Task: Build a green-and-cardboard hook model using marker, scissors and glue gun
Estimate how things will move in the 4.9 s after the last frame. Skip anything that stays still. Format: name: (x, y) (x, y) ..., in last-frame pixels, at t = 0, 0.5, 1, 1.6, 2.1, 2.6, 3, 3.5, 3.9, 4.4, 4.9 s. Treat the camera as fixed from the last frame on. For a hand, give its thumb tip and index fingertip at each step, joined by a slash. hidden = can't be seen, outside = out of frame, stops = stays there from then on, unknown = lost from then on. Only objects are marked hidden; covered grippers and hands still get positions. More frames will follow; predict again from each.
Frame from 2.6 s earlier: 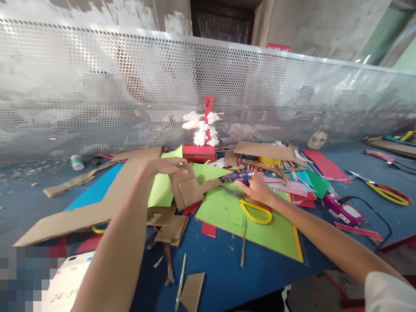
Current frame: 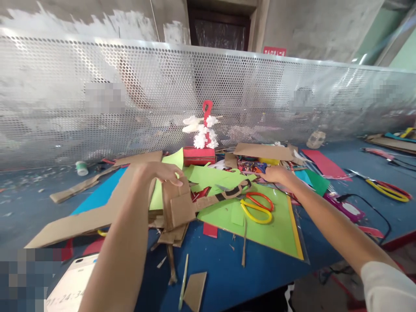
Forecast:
cardboard hook model with square base: (183, 206) (185, 207) (185, 207) (185, 207) (185, 207) (185, 207) (185, 207) (185, 207) (185, 207) (185, 207) (181, 183)
green paper hook cutout: (222, 175) (222, 174) (224, 169) (228, 162) (228, 164) (229, 180) (222, 188) (222, 197) (223, 196) (228, 196) (227, 185)
left hand: (181, 185)/(182, 180) (200, 194)/(202, 184) unknown
right hand: (257, 174)/(266, 175) (251, 175)/(266, 182) (247, 158)/(244, 152) (250, 163)/(237, 164) (254, 169)/(252, 166) (256, 173)/(248, 175) (248, 179)/(249, 180) (246, 184)/(248, 184) (245, 183)/(247, 181) stops

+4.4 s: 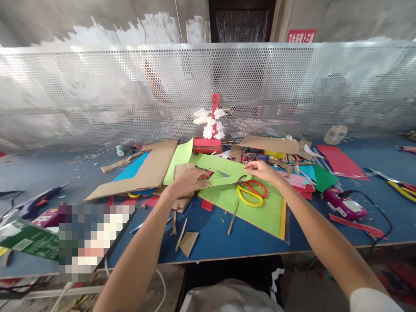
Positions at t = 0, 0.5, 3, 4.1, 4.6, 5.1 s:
cardboard hook model with square base: (185, 178) (185, 164) (197, 171) (204, 179) (206, 182) (204, 183)
green paper hook cutout: (226, 180) (225, 171) (235, 168) (241, 160) (243, 160) (243, 164)
right hand: (244, 172)/(244, 171) (242, 169)/(243, 168) (248, 162)/(251, 160) (239, 159)/(240, 160) (239, 159)/(239, 163) (246, 156)/(248, 157)

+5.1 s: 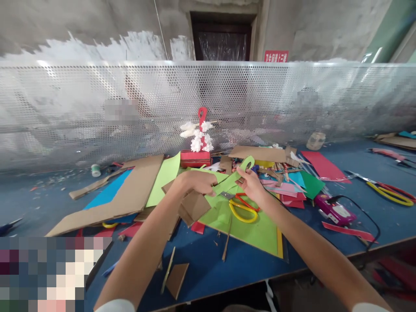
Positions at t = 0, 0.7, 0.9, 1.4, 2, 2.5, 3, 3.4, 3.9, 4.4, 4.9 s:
cardboard hook model with square base: (193, 204) (190, 202) (189, 203) (187, 204) (198, 203) (207, 198) (219, 175) (225, 171) (224, 169) (212, 187) (204, 193)
green paper hook cutout: (234, 178) (231, 176) (230, 177) (231, 181) (236, 172) (238, 162) (265, 158) (273, 168) (270, 165) (248, 164) (242, 173)
left hand: (214, 197)/(209, 191) (210, 195)/(204, 188) (209, 196)/(203, 189) (208, 199)/(203, 191) (216, 197)/(211, 189) (222, 194)/(223, 185) (216, 167)/(215, 163) (221, 172)/(221, 171) (219, 170)/(217, 170) (210, 172)/(210, 169) (205, 179)/(204, 177)
right hand: (236, 168)/(239, 169) (242, 165)/(244, 163) (245, 163)/(244, 163) (246, 163)/(243, 166) (231, 175)/(231, 173) (229, 177)/(229, 173) (238, 172)/(239, 166) (236, 177)/(236, 174) (240, 174)/(243, 170) (240, 168)/(242, 167) (255, 157)/(257, 159)

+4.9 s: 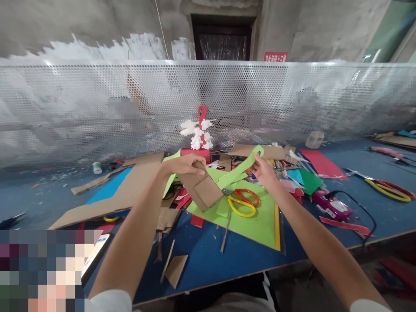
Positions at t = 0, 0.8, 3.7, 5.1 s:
cardboard hook model with square base: (203, 188) (195, 187) (241, 163) (232, 170)
green paper hook cutout: (240, 169) (234, 173) (253, 134) (249, 137)
green paper offcut: (217, 175) (217, 175) (207, 178) (188, 176)
left hand: (205, 174)/(203, 172) (199, 173)/(198, 172) (183, 180)/(186, 175) (166, 184)/(174, 172)
right hand: (254, 153)/(256, 155) (253, 154)/(254, 151) (252, 156)/(252, 157) (241, 164)/(240, 161)

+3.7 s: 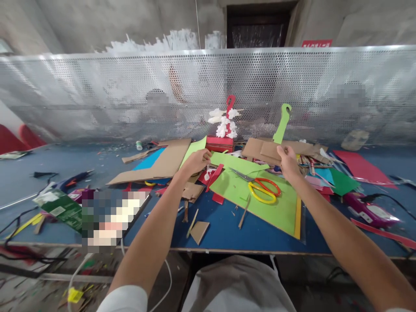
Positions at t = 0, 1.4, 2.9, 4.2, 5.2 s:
cardboard hook model with square base: (265, 152) (256, 158) (250, 166) (262, 168) (253, 185)
green paper hook cutout: (282, 124) (278, 127) (262, 135) (262, 141) hidden
green paper offcut: (231, 162) (212, 159) (215, 159) (246, 169) (238, 166)
tangle of black string: hidden hidden hidden (220, 162) (239, 158)
narrow bent cardboard strip: hidden hidden hidden (226, 163) (227, 178)
left hand: (208, 161)/(211, 158) (193, 164)/(200, 155) (201, 181)/(204, 170) (207, 164)/(212, 163) (230, 159)/(234, 151)
right hand: (278, 146)/(277, 149) (265, 153)/(264, 151) (255, 163)/(255, 160) (259, 158)/(260, 159) (234, 170)/(232, 146)

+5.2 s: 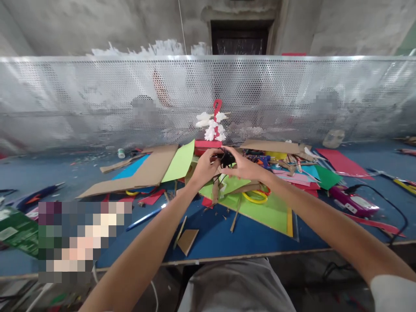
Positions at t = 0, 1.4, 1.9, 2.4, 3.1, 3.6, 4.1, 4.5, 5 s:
green paper offcut: (232, 183) (232, 183) (232, 183) (232, 183) (232, 183) (232, 183) (232, 183) (218, 167) (212, 159)
tangle of black string: (227, 159) (273, 131) (251, 147) (251, 141) (247, 148) (258, 135) (263, 137) (267, 139) (267, 139)
narrow bent cardboard strip: (216, 180) (236, 152) (226, 145) (228, 148) (222, 141) (207, 154) (212, 167) hidden hidden
left hand: (218, 160)/(222, 153) (222, 160)/(225, 155) (216, 159)/(216, 156) (217, 159)/(216, 159) (214, 150)/(212, 155) (202, 158)/(200, 156) (211, 174)/(206, 168) (203, 168)/(202, 167) (199, 160)/(198, 160)
right hand: (222, 171)/(220, 147) (270, 140)/(269, 138) (246, 156)/(248, 155) (243, 143)/(246, 144) (240, 155)/(243, 160) (251, 137)/(253, 134) unknown

